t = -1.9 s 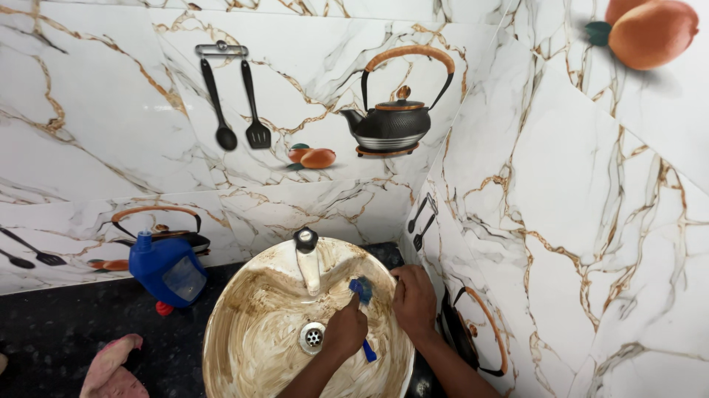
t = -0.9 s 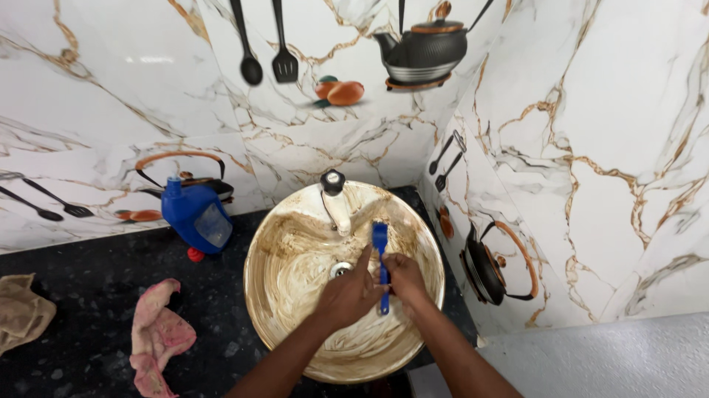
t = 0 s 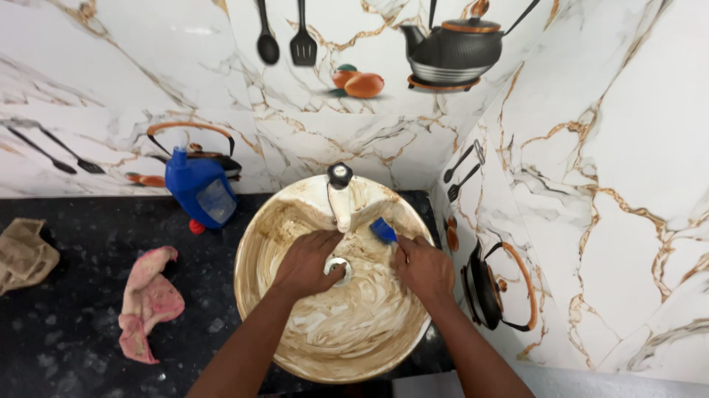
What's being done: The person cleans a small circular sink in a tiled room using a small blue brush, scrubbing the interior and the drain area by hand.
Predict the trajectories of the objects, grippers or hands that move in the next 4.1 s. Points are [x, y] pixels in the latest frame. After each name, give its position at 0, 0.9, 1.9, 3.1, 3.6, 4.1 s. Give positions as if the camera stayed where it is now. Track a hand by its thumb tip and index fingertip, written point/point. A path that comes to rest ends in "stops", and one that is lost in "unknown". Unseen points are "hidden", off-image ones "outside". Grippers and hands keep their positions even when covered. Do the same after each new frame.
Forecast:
small blue scrub brush: [398, 244] [395, 249] [414, 262] [389, 262] [372, 251] [379, 253]
left hand: [342, 267]/[340, 233] [297, 285]/[309, 242] [296, 278]/[304, 236] [295, 278]/[300, 238] stops
right hand: [400, 251]/[399, 239] [394, 253]/[398, 252] [417, 272]/[417, 272] [391, 266]/[390, 266] [371, 252]/[373, 250] [379, 254]/[378, 251]

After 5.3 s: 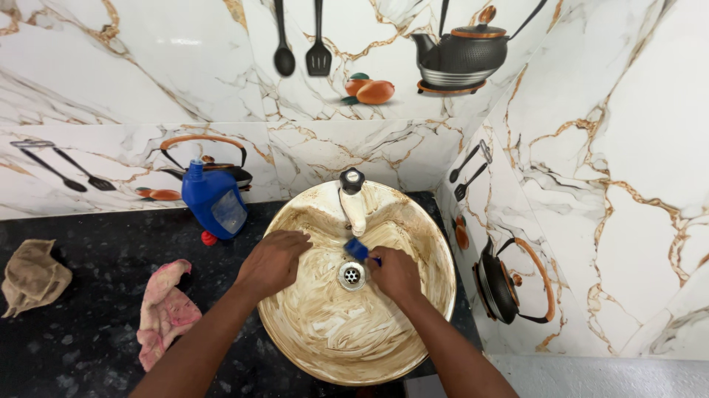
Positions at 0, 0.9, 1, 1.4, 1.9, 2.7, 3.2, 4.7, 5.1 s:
small blue scrub brush: [373, 260] [352, 274] [358, 269] [341, 265] [347, 259] [332, 253] [336, 252] [328, 243] [317, 254]
left hand: [293, 256]/[308, 245] [270, 245]/[290, 221] [269, 246]/[288, 221] [269, 246]/[286, 219] [267, 248]/[278, 220] [262, 246]/[268, 218] [265, 249]/[263, 226] stops
right hand: [367, 266]/[367, 262] [344, 275]/[345, 268] [351, 273]/[350, 269] [336, 269]/[336, 262] [344, 262]/[340, 255] [330, 253]/[330, 248] [331, 253]/[331, 247] [324, 242]/[324, 240] [313, 258]/[310, 252]

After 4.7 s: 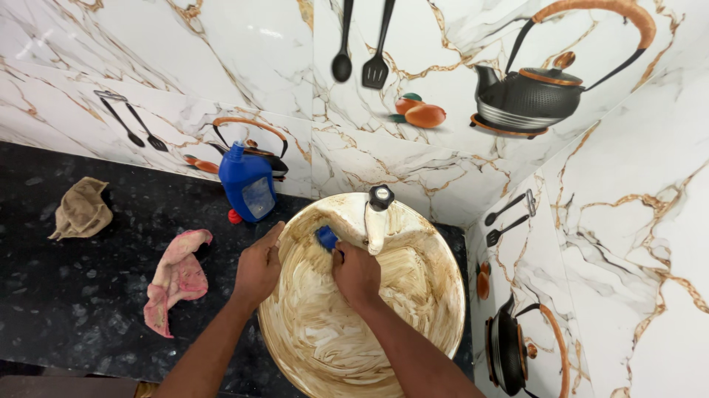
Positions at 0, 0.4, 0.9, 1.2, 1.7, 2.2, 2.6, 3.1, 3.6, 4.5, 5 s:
small blue scrub brush: [339, 253] [325, 261] [317, 266] [319, 262] [322, 263] [317, 265] [312, 270] [310, 270] [310, 269] [298, 281] [298, 280]
right hand: [335, 252]/[336, 250] [320, 264]/[319, 257] [308, 263]/[311, 257] [313, 259]/[316, 256] [312, 257]/[314, 254] [307, 260]/[309, 256] [309, 253]/[309, 254] [308, 253]/[308, 252] [308, 252]/[309, 252] [294, 267]/[292, 271] [294, 260]/[291, 265]

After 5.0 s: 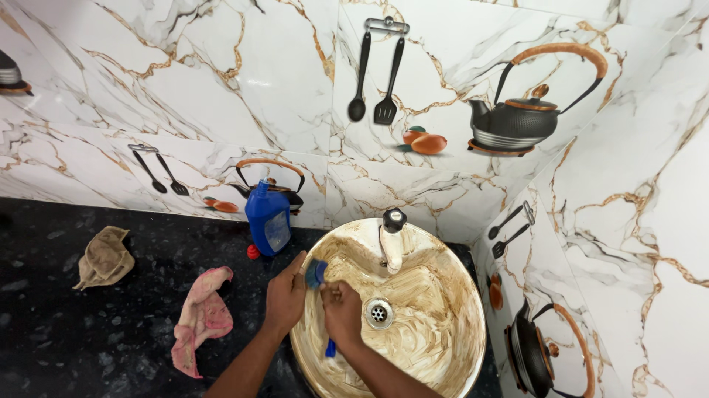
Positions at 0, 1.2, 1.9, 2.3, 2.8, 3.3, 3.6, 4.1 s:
small blue scrub brush: [327, 304] [319, 292] [329, 287] [324, 298] [322, 305] [321, 298] [328, 290] [321, 298]
left hand: [299, 275]/[303, 253] [296, 268]/[305, 251] [298, 274]/[305, 268] [295, 279]/[300, 277] [296, 277]/[300, 269] stops
right hand: [321, 285]/[319, 291] [315, 279]/[313, 271] [324, 269]/[325, 262] [316, 284]/[318, 275] [314, 293]/[314, 283] [317, 283]/[313, 280] [322, 275]/[320, 269] [314, 284]/[314, 275]

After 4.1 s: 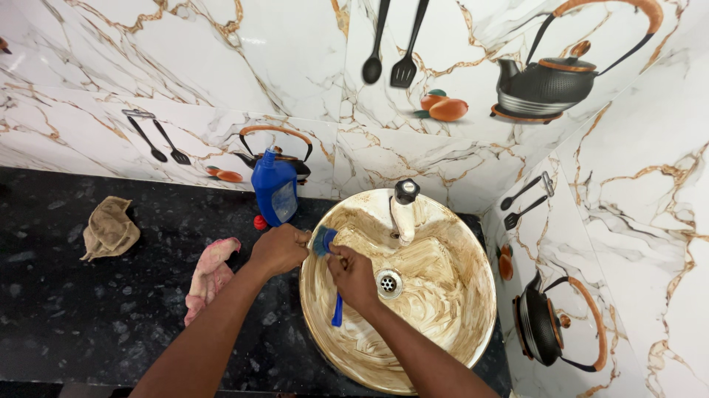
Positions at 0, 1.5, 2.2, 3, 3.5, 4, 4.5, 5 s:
left hand: [305, 253]/[312, 244] [304, 254]/[307, 234] [305, 256]/[306, 236] [307, 260]/[308, 237] [306, 255]/[307, 234] [301, 252]/[304, 233] [306, 252]/[309, 230] [307, 251]/[310, 228]
right hand: [328, 257]/[327, 249] [327, 266]/[324, 247] [334, 262]/[331, 244] [329, 262]/[330, 241] [334, 256]/[335, 234] [333, 252]/[332, 231] [336, 261]/[334, 238] [333, 266]/[332, 247]

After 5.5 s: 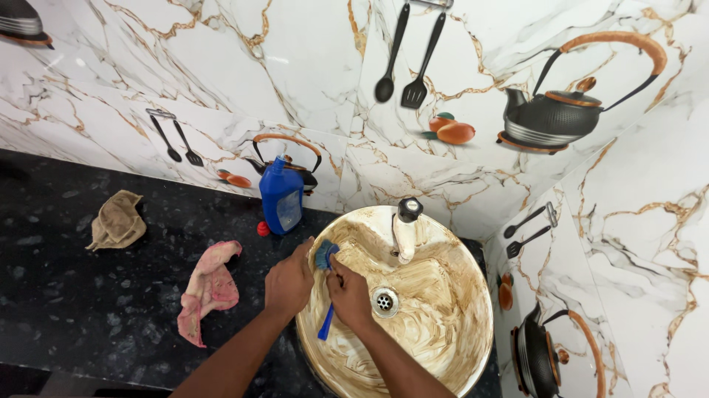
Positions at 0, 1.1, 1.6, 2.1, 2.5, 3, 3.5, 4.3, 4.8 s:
small blue scrub brush: [331, 285] [337, 278] [333, 285] [329, 288] [326, 288] [326, 283] [329, 281] [340, 274] [339, 276]
left hand: [304, 259]/[310, 239] [306, 259]/[311, 240] [305, 256]/[309, 238] [305, 258]/[310, 238] [304, 259]/[308, 239] [300, 253]/[306, 241] [376, 309]/[386, 308] [267, 234]/[275, 229] [383, 278]/[396, 279]
right hand: [329, 273]/[331, 257] [336, 269]/[336, 248] [333, 274]/[334, 253] [331, 274]/[331, 254] [326, 272]/[328, 255] [326, 270]/[330, 253] [326, 278]/[331, 251] [341, 266]/[344, 245] [337, 270]/[339, 251]

